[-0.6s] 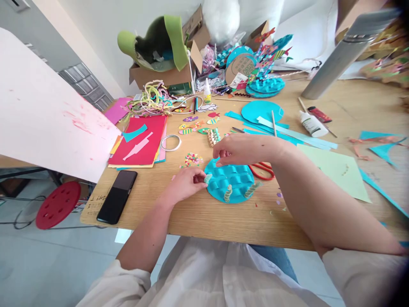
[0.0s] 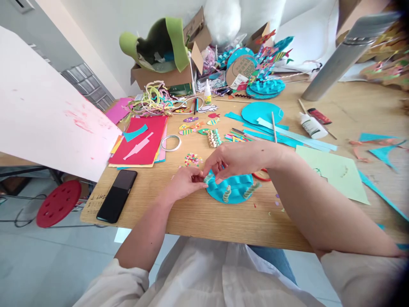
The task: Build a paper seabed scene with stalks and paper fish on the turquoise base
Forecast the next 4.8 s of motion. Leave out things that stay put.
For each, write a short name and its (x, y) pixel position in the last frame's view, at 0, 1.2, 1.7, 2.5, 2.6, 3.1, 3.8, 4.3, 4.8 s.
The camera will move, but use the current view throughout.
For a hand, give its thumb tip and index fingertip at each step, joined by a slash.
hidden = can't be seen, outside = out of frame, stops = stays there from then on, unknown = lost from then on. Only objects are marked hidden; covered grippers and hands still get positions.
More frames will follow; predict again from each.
pale green folded paper stalk: (208, 178) (210, 176) (206, 179) (202, 176) (201, 175) (200, 181) (201, 177) (205, 174) (205, 174)
left hand: (210, 186)/(207, 183) (210, 186)/(207, 181) (209, 185)/(207, 184) (207, 184)/(204, 184) (206, 183)/(203, 185) (205, 183)/(200, 186) (206, 186)/(199, 185) (210, 185)/(207, 173) (211, 175)/(206, 176)
right hand: (216, 183)/(203, 178) (217, 179)/(205, 177) (209, 183)/(203, 184) (208, 178)/(204, 181) (206, 178)/(205, 180) (201, 179)/(199, 181) (202, 172)/(203, 175) (217, 174)/(212, 167) (214, 166)/(210, 162)

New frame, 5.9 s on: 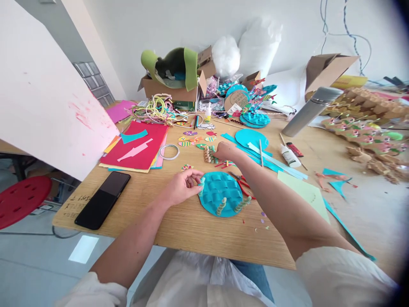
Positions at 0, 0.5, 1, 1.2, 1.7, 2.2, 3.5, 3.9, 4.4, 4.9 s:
pale green folded paper stalk: (213, 153) (225, 149) (236, 153) (235, 154) (234, 161) (236, 158) (226, 182) stops
left hand: (202, 188)/(203, 176) (190, 173)/(191, 160) (229, 174)/(220, 161) (238, 174)/(224, 159) (238, 175)/(226, 156) (235, 173)/(224, 158) (206, 169)/(210, 162) (206, 169)/(210, 163) (205, 170)/(210, 164) (215, 177)/(213, 169)
right hand: (214, 156)/(217, 156) (223, 157)/(228, 161) (231, 160)/(231, 165) (228, 160)/(235, 168) (225, 174)/(230, 174) (225, 173)/(232, 175) (221, 189)/(223, 190) stops

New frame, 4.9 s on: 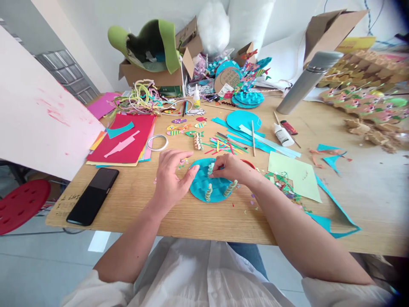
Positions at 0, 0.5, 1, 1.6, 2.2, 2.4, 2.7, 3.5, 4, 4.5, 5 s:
left hand: (196, 165)/(194, 156) (213, 168)/(211, 170) (214, 166)/(214, 169) (212, 165)/(213, 168) (208, 169)/(212, 167) (212, 166)/(213, 167) (208, 161)/(210, 163) (209, 160)/(210, 162) (209, 159)/(211, 162) (209, 160)/(211, 161) (215, 150)/(209, 161)
right hand: (209, 176)/(212, 176) (210, 176)/(214, 177) (210, 178)/(212, 175) (212, 177)/(214, 178) (213, 176)/(213, 178) (213, 176)/(213, 178) (213, 177)/(212, 179) (212, 176)/(213, 177) (211, 177)/(212, 177) (219, 164)/(212, 167) (218, 161)/(214, 165)

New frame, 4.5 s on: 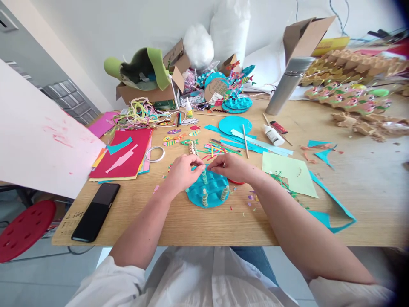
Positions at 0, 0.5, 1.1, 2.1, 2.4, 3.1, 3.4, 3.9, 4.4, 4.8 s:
left hand: (203, 167)/(204, 167) (205, 157)/(202, 168) (205, 176)/(207, 173) (184, 184)/(192, 182) (182, 206)/(199, 196) (188, 170)/(190, 167) (202, 183)/(204, 177) (206, 187)/(209, 175) (206, 187)/(205, 183) (207, 186)/(204, 181)
right hand: (213, 170)/(207, 173) (212, 167)/(209, 171) (209, 184)/(206, 180) (210, 184)/(206, 182) (210, 176)/(204, 175) (201, 181)/(197, 176) (202, 178)/(200, 177) (201, 176)/(201, 176) (202, 169)/(213, 174) (201, 174)/(207, 176)

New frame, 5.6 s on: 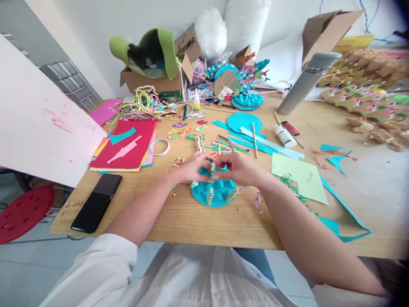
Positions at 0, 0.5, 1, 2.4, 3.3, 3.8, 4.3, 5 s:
left hand: (212, 184)/(212, 176) (212, 183)/(211, 179) (211, 182)/(209, 178) (206, 174)/(210, 168) (211, 182)/(213, 179) (208, 183)/(211, 177) (194, 160)/(203, 161) (184, 152)/(193, 150)
right hand: (213, 178)/(216, 175) (210, 175)/(209, 176) (210, 179)/(203, 167) (225, 146)/(213, 156) (213, 172)/(219, 176) (215, 165)/(218, 174) (216, 155)/(215, 161) (202, 144)/(206, 148)

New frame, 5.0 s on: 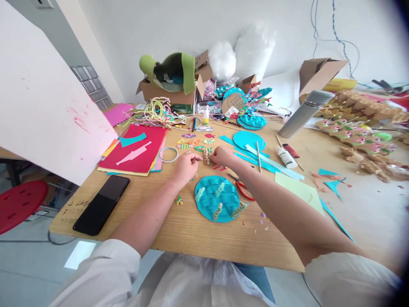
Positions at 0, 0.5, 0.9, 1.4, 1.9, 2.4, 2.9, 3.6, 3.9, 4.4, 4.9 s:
cream folded paper stalk: (208, 157) (208, 157) (208, 157) (215, 154) (216, 155) (224, 155) (225, 156) (221, 158) (235, 161) (252, 182) (249, 184)
left hand: (194, 162)/(202, 161) (194, 163)/(203, 163) (195, 164)/(203, 163) (215, 167)/(213, 162) (217, 171)/(214, 163) (217, 167)/(216, 158) (217, 170)/(216, 160) (218, 171)/(218, 163) (218, 169)/(218, 164) (228, 179)/(231, 175) (231, 185)/(241, 189)
right hand: (210, 156)/(213, 160) (207, 156)/(212, 156) (206, 158)/(210, 159) (210, 164)/(216, 166) (210, 166)/(216, 168) (214, 165)/(221, 170) (215, 166)/(220, 168) (213, 169)/(219, 173) (225, 173)/(230, 176) (239, 189)/(245, 195) (237, 190)/(243, 196)

